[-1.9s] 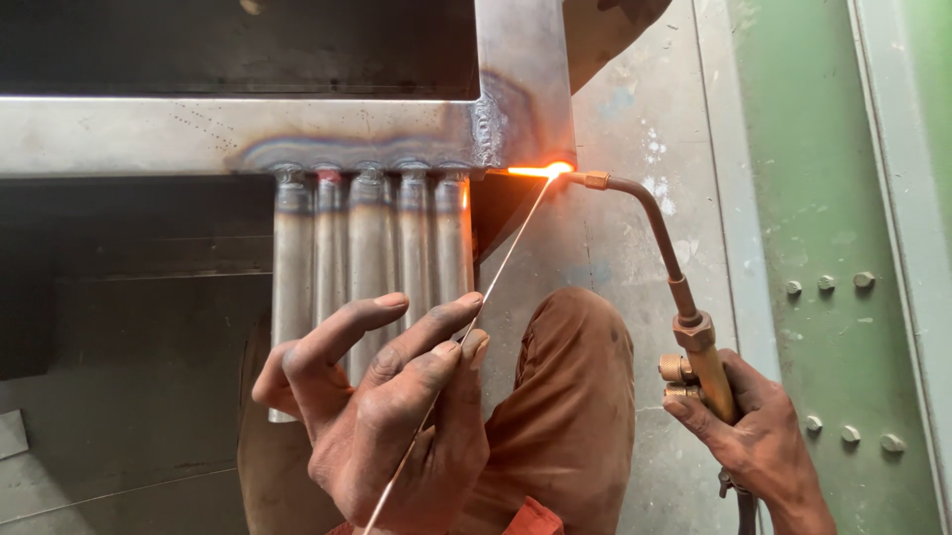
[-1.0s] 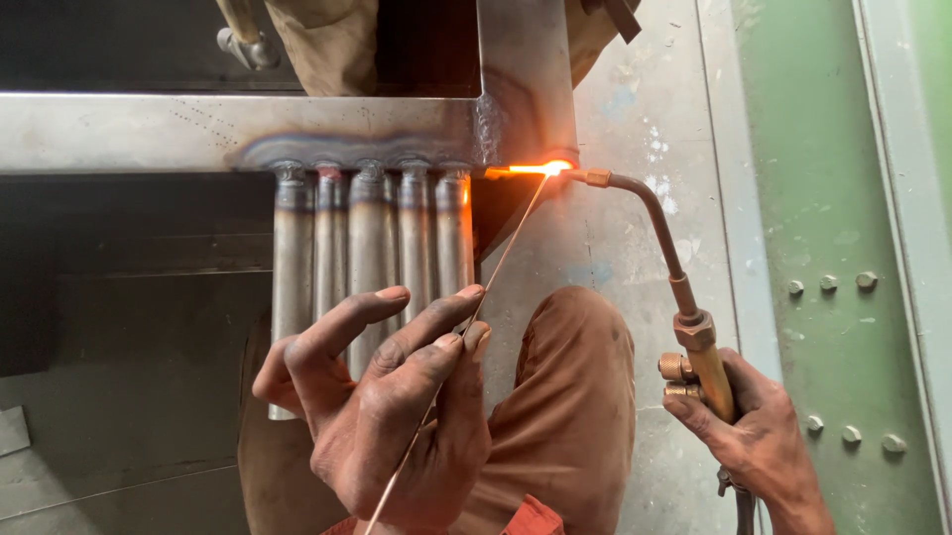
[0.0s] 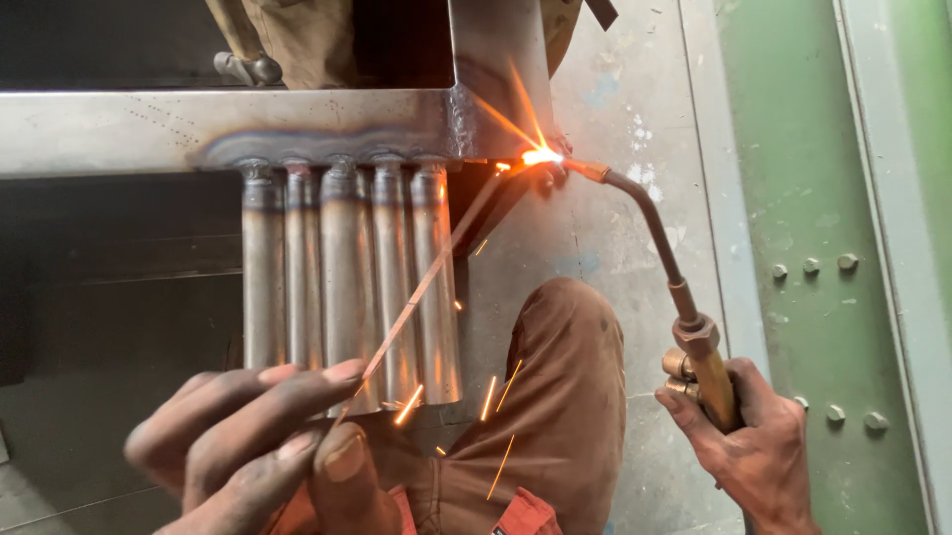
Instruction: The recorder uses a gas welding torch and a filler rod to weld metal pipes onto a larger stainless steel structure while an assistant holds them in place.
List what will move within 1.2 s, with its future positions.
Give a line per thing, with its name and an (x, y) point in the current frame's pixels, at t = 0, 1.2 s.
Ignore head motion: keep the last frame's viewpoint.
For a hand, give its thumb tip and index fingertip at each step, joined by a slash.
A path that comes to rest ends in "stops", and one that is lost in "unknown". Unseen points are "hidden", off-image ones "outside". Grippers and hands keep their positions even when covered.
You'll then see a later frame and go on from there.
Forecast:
thin copper-colored filler rod: (399, 322) (364, 345)
left hand: (344, 408)/(309, 423) (358, 373)/(329, 391)

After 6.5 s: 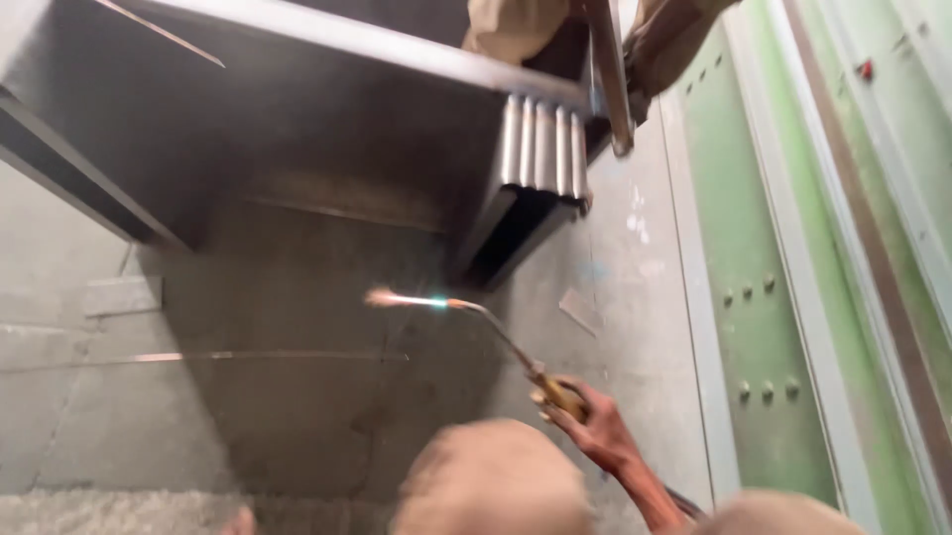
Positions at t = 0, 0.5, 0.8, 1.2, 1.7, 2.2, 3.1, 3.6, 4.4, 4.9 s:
brass gas welding torch: (535, 372) (557, 381) (573, 396) (570, 390) (638, 301) (621, 274) (609, 271) stops
thin copper-colored filler rod: hidden (153, 307) (213, 292) (235, 303) (284, 255) (325, 220) (328, 199) (327, 197) stops
left hand: (209, 500)/(208, 494) (223, 282)/(218, 285) (280, 251)/(273, 254) (311, 267)/(303, 267) (349, 234)/(343, 229) (380, 210)/(378, 204) (370, 194)/(370, 198) (375, 193)/(372, 199) (376, 190)/(373, 195) (371, 187)/(368, 192)
right hand: (547, 404)/(547, 374) (563, 430)/(565, 415) (571, 455)/(582, 424) (568, 444)/(587, 425) (633, 374)/(661, 362) (616, 347)/(633, 327) (610, 343)/(622, 325) (603, 346)/(619, 330) (605, 348)/(619, 330) (609, 350)/(627, 332)

